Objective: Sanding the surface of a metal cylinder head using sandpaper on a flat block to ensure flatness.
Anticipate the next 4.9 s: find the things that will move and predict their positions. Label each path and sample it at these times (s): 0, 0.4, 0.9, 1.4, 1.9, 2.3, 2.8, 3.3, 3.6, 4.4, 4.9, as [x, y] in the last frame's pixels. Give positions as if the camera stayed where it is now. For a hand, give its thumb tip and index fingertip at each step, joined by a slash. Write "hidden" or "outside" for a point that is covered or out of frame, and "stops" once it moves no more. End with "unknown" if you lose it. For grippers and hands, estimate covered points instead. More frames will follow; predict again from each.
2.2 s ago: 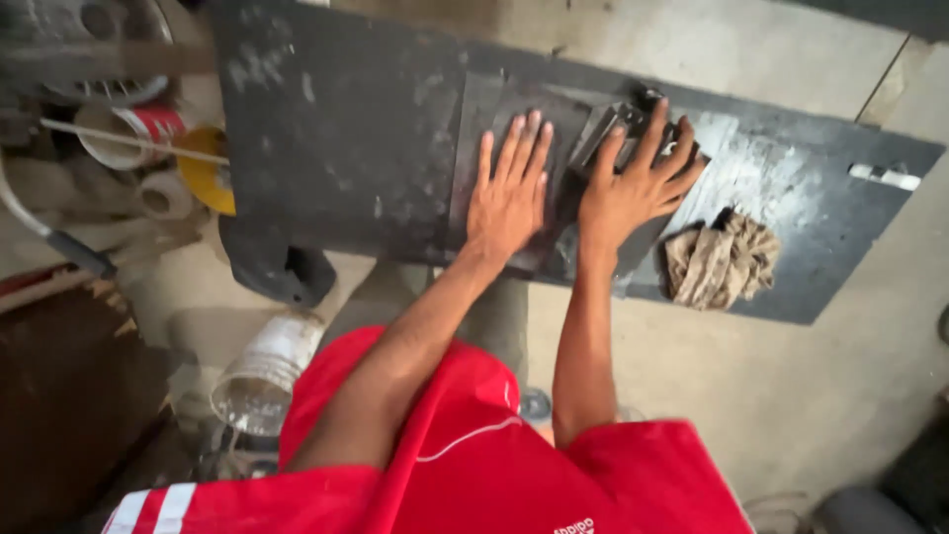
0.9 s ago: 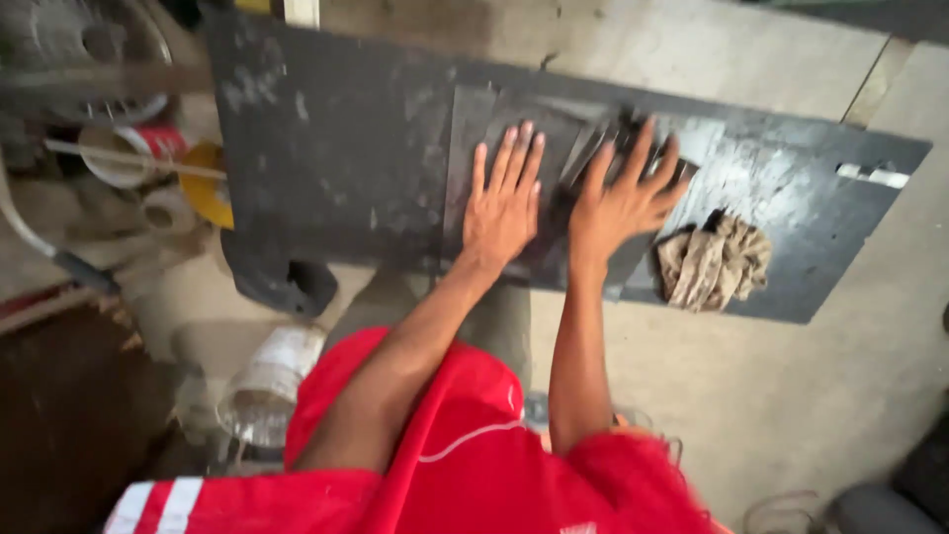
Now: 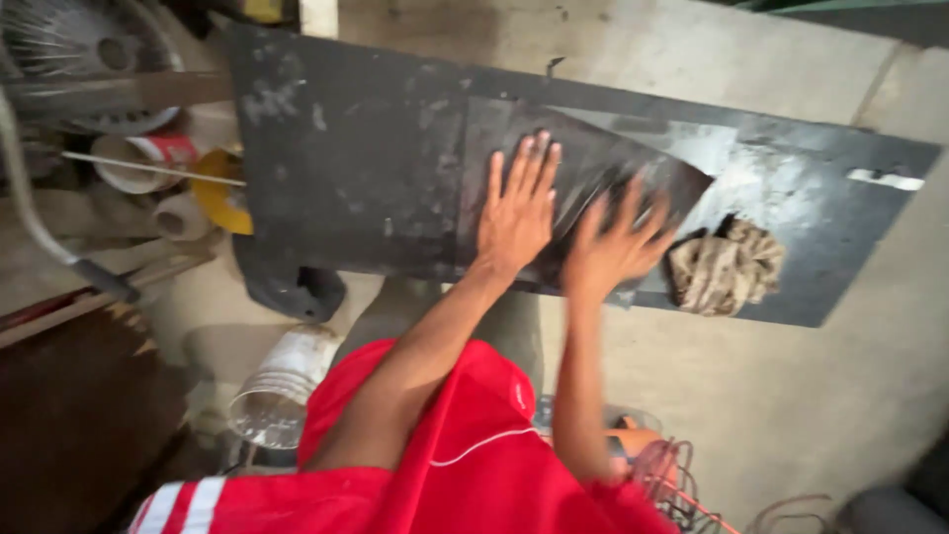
metal cylinder head: [611, 230] [642, 158] [592, 242] [644, 147] [605, 226] [632, 186] [615, 213] [644, 155] [636, 182] [612, 215] [648, 158]
right hand: [612, 177]/[650, 155] [624, 154]/[666, 130] [586, 218]/[624, 194] [621, 155]/[664, 131] [620, 197]/[645, 167] [638, 163]/[661, 128] [623, 207]/[641, 176] [649, 152]/[674, 116] [642, 164]/[667, 128] [617, 208]/[639, 176] [648, 161]/[671, 124]

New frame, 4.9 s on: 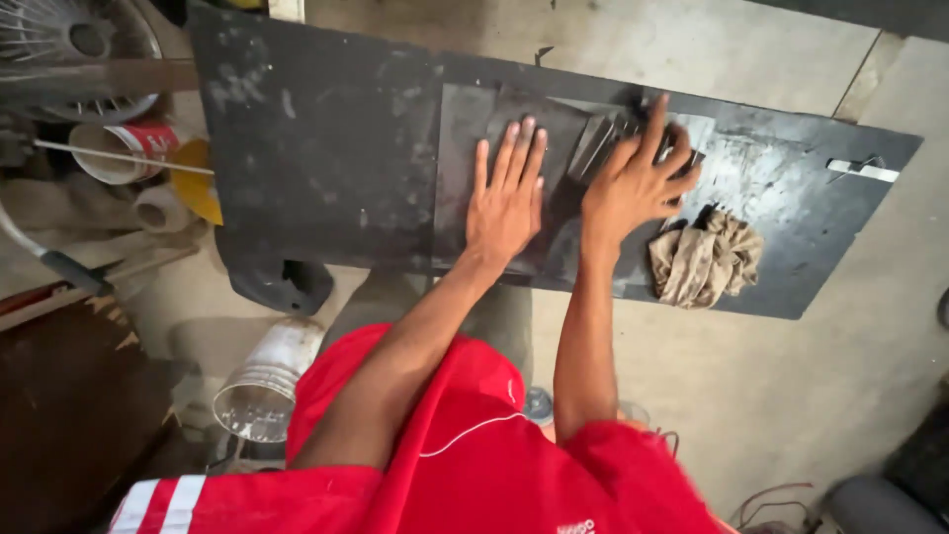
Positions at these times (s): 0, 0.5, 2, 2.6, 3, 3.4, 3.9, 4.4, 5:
metal cylinder head: [630, 151] [597, 217] [662, 142] [661, 296] [618, 315] [604, 326] [592, 321] [586, 318] [583, 312]
dark sandpaper sheet: [568, 190] [579, 187] [587, 193] [583, 202] [559, 201] stops
left hand: [543, 177]/[546, 130] [545, 182]/[548, 135] [549, 180]/[552, 133] [537, 182]/[538, 136] [531, 194]/[525, 148] stops
right hand: [631, 154]/[653, 117] [610, 193]/[634, 158] [674, 129]/[695, 91] [680, 278]/[711, 246] [640, 292]/[650, 246] [636, 295]/[630, 243] [633, 291]/[620, 247] [628, 289]/[610, 238] [621, 293]/[601, 234]

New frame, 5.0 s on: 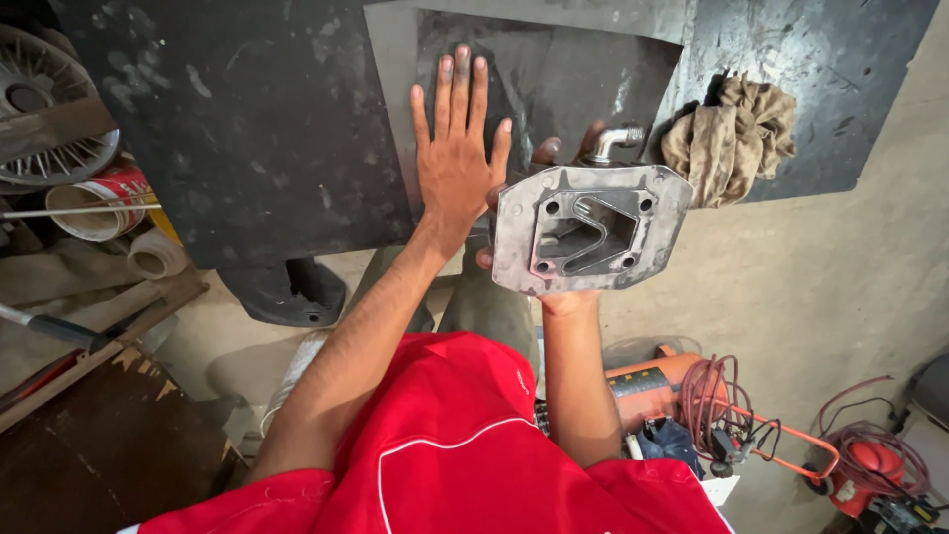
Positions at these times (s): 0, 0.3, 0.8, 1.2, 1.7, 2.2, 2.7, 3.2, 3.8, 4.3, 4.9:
metal cylinder head: [589, 228] [587, 225] [583, 218] [588, 233] [587, 233] [614, 186] [563, 103] [551, 146] [577, 143] [556, 124] [574, 125]
dark sandpaper sheet: [540, 113] [542, 112] [541, 109] [541, 111] [541, 108] [530, 133] [544, 128] [543, 136] [562, 142] [557, 131] [545, 134]
left hand: [508, 117]/[482, 62] [508, 117]/[483, 63] [508, 115]/[483, 61] [509, 114]/[483, 62] [508, 115]/[482, 60] [444, 74]/[382, 22] [441, 27]/outside [440, 30]/outside [508, 71]/[482, 4] [507, 72]/[482, 8] [506, 116]/[483, 31]
right hand: [629, 192]/[588, 124] [619, 190]/[583, 118] [597, 190]/[575, 117] [577, 183]/[574, 110] [556, 173]/[578, 103] [589, 185]/[632, 116] [520, 123]/[551, 76] [516, 200]/[556, 95] [530, 142]/[556, 88] [521, 147]/[529, 101] [539, 136]/[566, 87]

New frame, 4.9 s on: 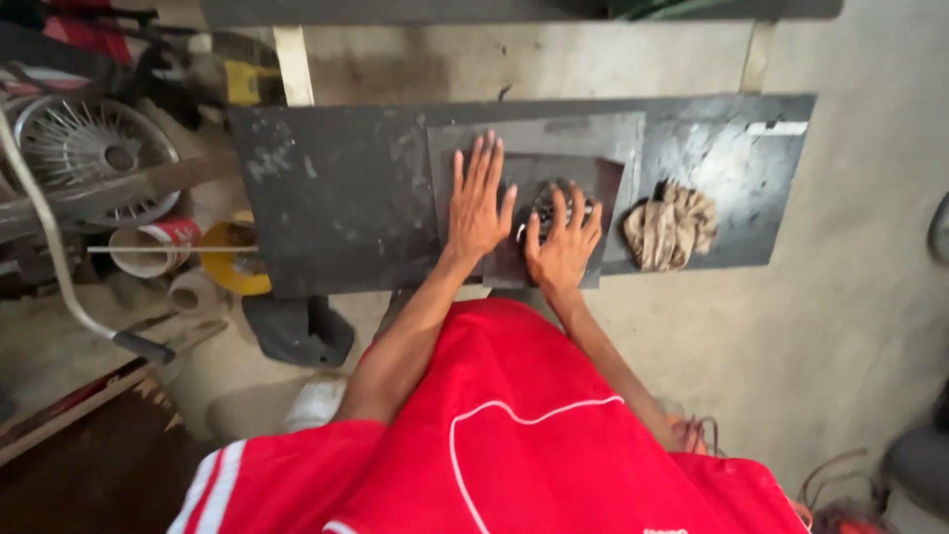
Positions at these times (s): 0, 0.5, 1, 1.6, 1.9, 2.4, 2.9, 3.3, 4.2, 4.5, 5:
metal cylinder head: [560, 215] [558, 202] [557, 198] [543, 204] [565, 193] [570, 182] [556, 191] [538, 216] [559, 211] [561, 212] [543, 181]
dark sandpaper sheet: [541, 220] [534, 208] [528, 200] [529, 200] [526, 200] [527, 199] [530, 204] [528, 193] [539, 206] [534, 200] [524, 197]
left hand: [516, 206]/[505, 156] [513, 261]/[497, 175] [510, 264]/[496, 174] [511, 263]/[495, 173] [510, 264]/[491, 175] [514, 263]/[492, 174] [515, 266]/[488, 178] [516, 267]/[485, 179] [515, 269]/[492, 182] [505, 264]/[476, 181] [512, 268]/[488, 181]
right hand: [537, 220]/[556, 191] [530, 197]/[570, 169] [549, 181]/[580, 166] [514, 229]/[516, 197] [551, 175]/[579, 159] [553, 175]/[574, 150] [521, 197]/[547, 164] [516, 204]/[532, 166] [520, 218]/[576, 176] [507, 220]/[553, 177] [504, 210]/[556, 165]

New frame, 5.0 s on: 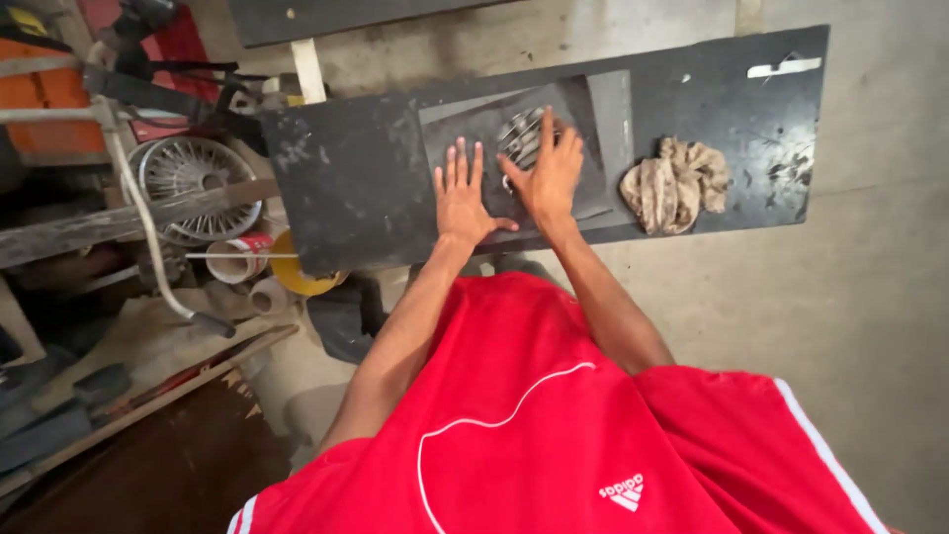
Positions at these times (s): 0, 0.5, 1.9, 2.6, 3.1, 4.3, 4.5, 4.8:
metal cylinder head: [534, 141] [541, 164] [564, 149] [555, 130] [539, 166] [533, 151] [554, 127] [561, 141]
right hand: [500, 175]/[543, 123] [512, 175]/[561, 127] [521, 151]/[583, 118] [506, 150]/[568, 113] [511, 169]/[566, 130] [508, 182]/[553, 132] [514, 151]/[563, 103] [523, 154]/[576, 105]

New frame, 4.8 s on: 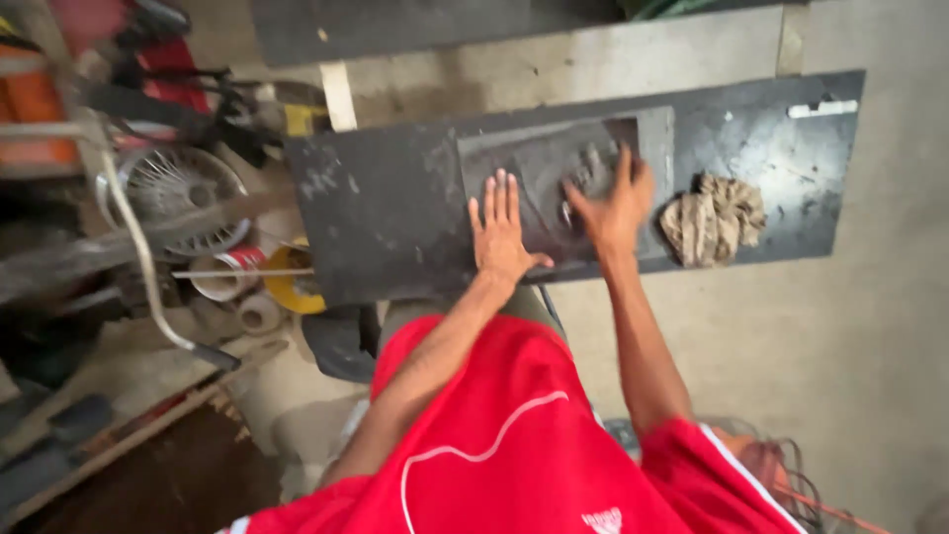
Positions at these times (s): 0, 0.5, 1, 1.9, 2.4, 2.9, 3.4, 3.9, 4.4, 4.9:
metal cylinder head: [599, 174] [576, 199] [589, 159] [600, 201] [592, 154] [578, 199] [585, 161] [603, 204] [577, 174] [601, 204]
dark sandpaper sheet: [556, 193] [566, 192] [568, 197] [575, 186] stops
left hand: [547, 264]/[513, 178] [530, 243]/[510, 189] [528, 241]/[527, 154] stops
right hand: [559, 185]/[616, 140] [547, 211]/[603, 166] [548, 178]/[606, 139] [568, 198]/[626, 157] [550, 189]/[605, 149] [554, 205]/[607, 161] [544, 198]/[597, 154] [572, 200]/[629, 159] [547, 214]/[596, 168] [568, 202]/[628, 161]

